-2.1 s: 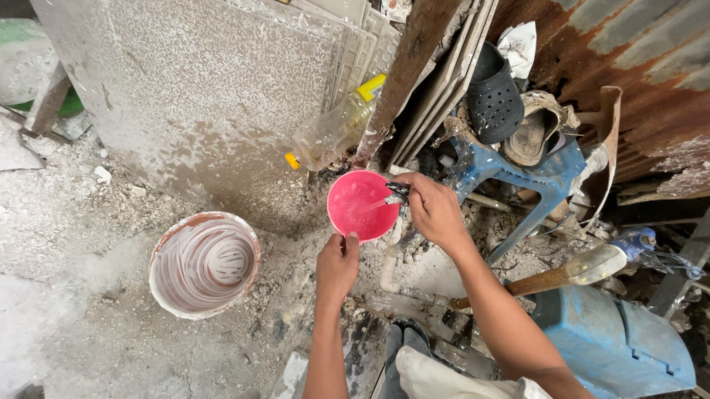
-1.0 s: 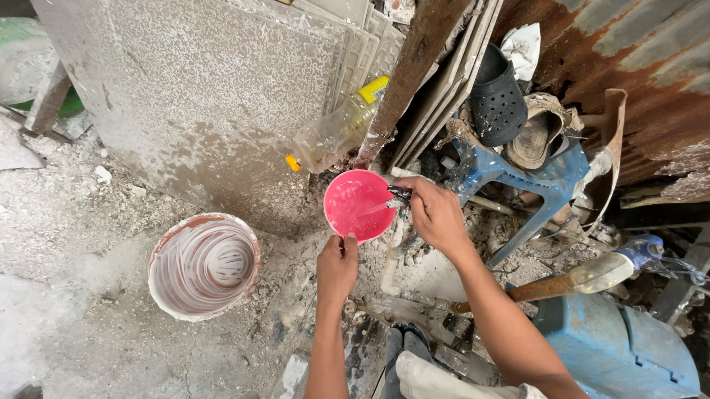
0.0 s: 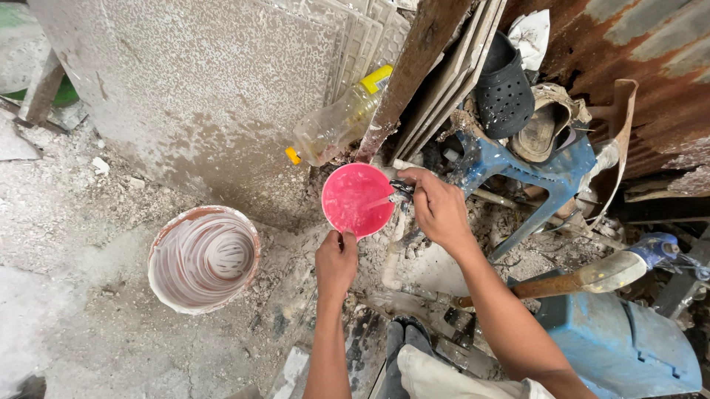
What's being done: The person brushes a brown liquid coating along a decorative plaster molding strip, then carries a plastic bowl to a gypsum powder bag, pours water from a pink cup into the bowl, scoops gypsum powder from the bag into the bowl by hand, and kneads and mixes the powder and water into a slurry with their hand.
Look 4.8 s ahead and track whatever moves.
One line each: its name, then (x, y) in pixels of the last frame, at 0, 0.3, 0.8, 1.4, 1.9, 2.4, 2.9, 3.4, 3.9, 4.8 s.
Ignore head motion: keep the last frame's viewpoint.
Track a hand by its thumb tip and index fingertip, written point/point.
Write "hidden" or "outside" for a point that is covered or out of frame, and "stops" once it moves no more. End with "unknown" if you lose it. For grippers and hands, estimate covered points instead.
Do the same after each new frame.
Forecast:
pink plastic cup with handle: (358, 201) (356, 202) (358, 203) (358, 205) (362, 207) (363, 208) (363, 209) (363, 208) (361, 209) (346, 214)
black faucet handle: (404, 186) (403, 187) (403, 186) (403, 187) (403, 187) (403, 188) (403, 189) (403, 190) (403, 199) (426, 201)
left hand: (348, 230)/(350, 244) (347, 233)/(349, 245) (349, 233)/(352, 248) (349, 235)/(352, 251) (351, 236)/(349, 251) (352, 237)/(350, 253) (352, 238)/(350, 254) (351, 238)/(350, 254) (351, 237)/(350, 251) (336, 246)/(337, 257)
right hand: (423, 187)/(404, 172) (422, 187)/(405, 176) (423, 188)/(405, 178) (422, 188)/(404, 179) (422, 189)/(403, 179) (422, 189)/(404, 178) (423, 190)/(404, 180) (425, 190)/(404, 183) (423, 195)/(405, 192) (439, 206)/(424, 213)

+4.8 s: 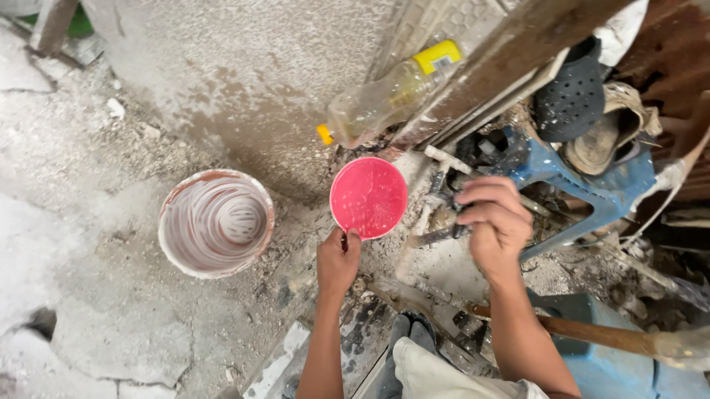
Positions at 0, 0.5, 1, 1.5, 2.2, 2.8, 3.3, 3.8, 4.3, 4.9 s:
pink plastic cup with handle: (368, 198) (263, 217) (194, 271) (170, 294) (150, 293) (167, 262) (260, 199) (402, 207) (394, 200) (389, 201)
black faucet handle: (460, 206) (460, 206) (460, 206) (460, 206) (460, 206) (460, 206) (460, 206) (444, 187) (444, 189) (444, 195)
left hand: (353, 231)/(352, 241) (272, 251)/(276, 266) (226, 293)/(222, 306) (209, 301)/(204, 317) (206, 295)/(199, 307) (225, 272)/(214, 279) (283, 233)/(275, 237) (395, 243)/(383, 240) (390, 238)/(379, 242) (387, 237)/(379, 242)
right hand: (478, 214)/(461, 219) (342, 247)/(341, 260) (295, 257)/(286, 255) (278, 232)/(269, 229) (290, 231)/(282, 231) (326, 205)/(316, 201) (467, 232)/(458, 210) (420, 193)/(432, 175) (462, 189)/(444, 177) (466, 195)/(440, 193)

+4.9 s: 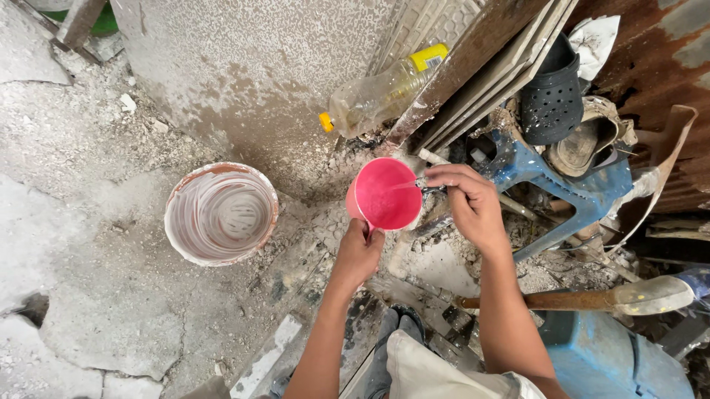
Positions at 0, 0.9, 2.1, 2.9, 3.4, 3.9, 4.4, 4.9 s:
pink plastic cup with handle: (384, 194) (189, 214) hidden hidden outside stops
plaster-coated orange plastic bowl: (221, 214) (221, 214) (221, 214) (205, 219) (187, 279) hidden hidden hidden
black faucet handle: (435, 186) (457, 191) (457, 191) hidden hidden hidden hidden hidden
left hand: (381, 228)/(373, 234) (233, 247)/(221, 243) (321, 45)/(325, 21) (249, 234)/(261, 234) (195, 300)/(208, 320) unknown
right hand: (456, 187)/(431, 184) (362, 220)/(351, 228) (384, 232)/(374, 235) (192, 187)/(185, 155) (225, 217)/(249, 200) outside/(233, 386) unknown

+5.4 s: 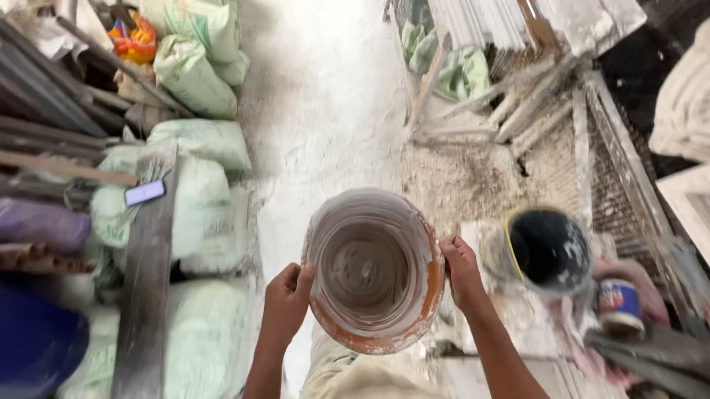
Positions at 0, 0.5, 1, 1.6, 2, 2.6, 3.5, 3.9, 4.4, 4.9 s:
plaster-coated orange plastic bowl: (373, 270) (368, 83) outside outside outside outside outside outside outside outside
left hand: (310, 266)/(305, 289) (325, 78)/(319, 97) outside outside outside outside outside outside outside outside
right hand: (445, 242)/(442, 250) (429, 102)/(424, 110) outside outside outside outside outside outside outside outside

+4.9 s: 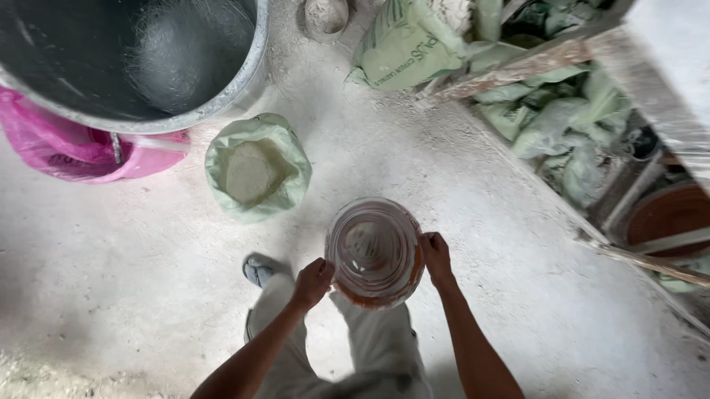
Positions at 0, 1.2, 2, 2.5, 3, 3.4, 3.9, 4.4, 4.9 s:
plaster-coated orange plastic bowl: (375, 253) (342, 165) stops
left hand: (333, 261)/(331, 272) (298, 205)/(294, 184) (256, 173)/(248, 153) (256, 175)/(255, 174) (211, 132)/(199, 124) (237, 154)/(227, 127) (217, 145)/(211, 127) (228, 150)/(226, 134) (225, 141)/(221, 125)
right hand: (419, 232)/(417, 237) (329, 146)/(330, 136) (274, 156)/(277, 153) (278, 173)/(278, 145) (263, 156)/(258, 136) (258, 150)/(262, 134) (276, 178)/(281, 167) (272, 155)/(282, 139) (258, 181)/(261, 167)

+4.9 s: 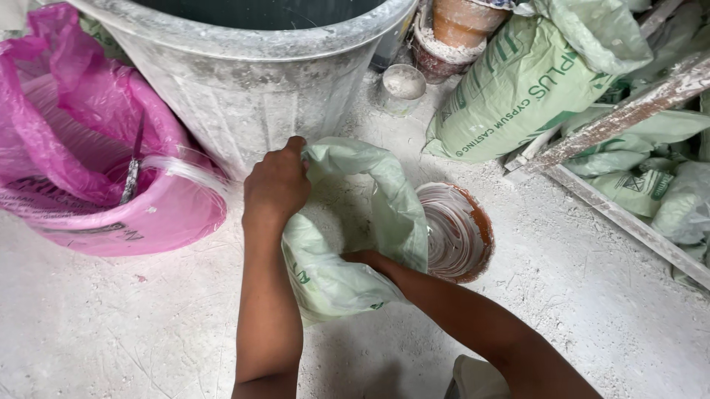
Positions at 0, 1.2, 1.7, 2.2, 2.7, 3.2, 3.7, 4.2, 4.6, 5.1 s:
left hand: (303, 166)/(300, 147) (320, 151)/(302, 127) (350, 131)/(326, 114) (377, 161)/(360, 140) (324, 156)/(304, 135) (302, 168)/(299, 158) (306, 162)/(303, 151) (346, 148)/(330, 116) (357, 153)/(342, 123) (357, 161)/(342, 147)
right hand: (319, 263)/(319, 248) (331, 250)/(327, 254) (352, 211)/(337, 210) (441, 213)/(434, 213) (444, 190)/(442, 187) (308, 229)/(312, 224) (316, 263)/(315, 260) (326, 234)/(319, 229) (434, 198)/(429, 192) (448, 225)/(447, 218)

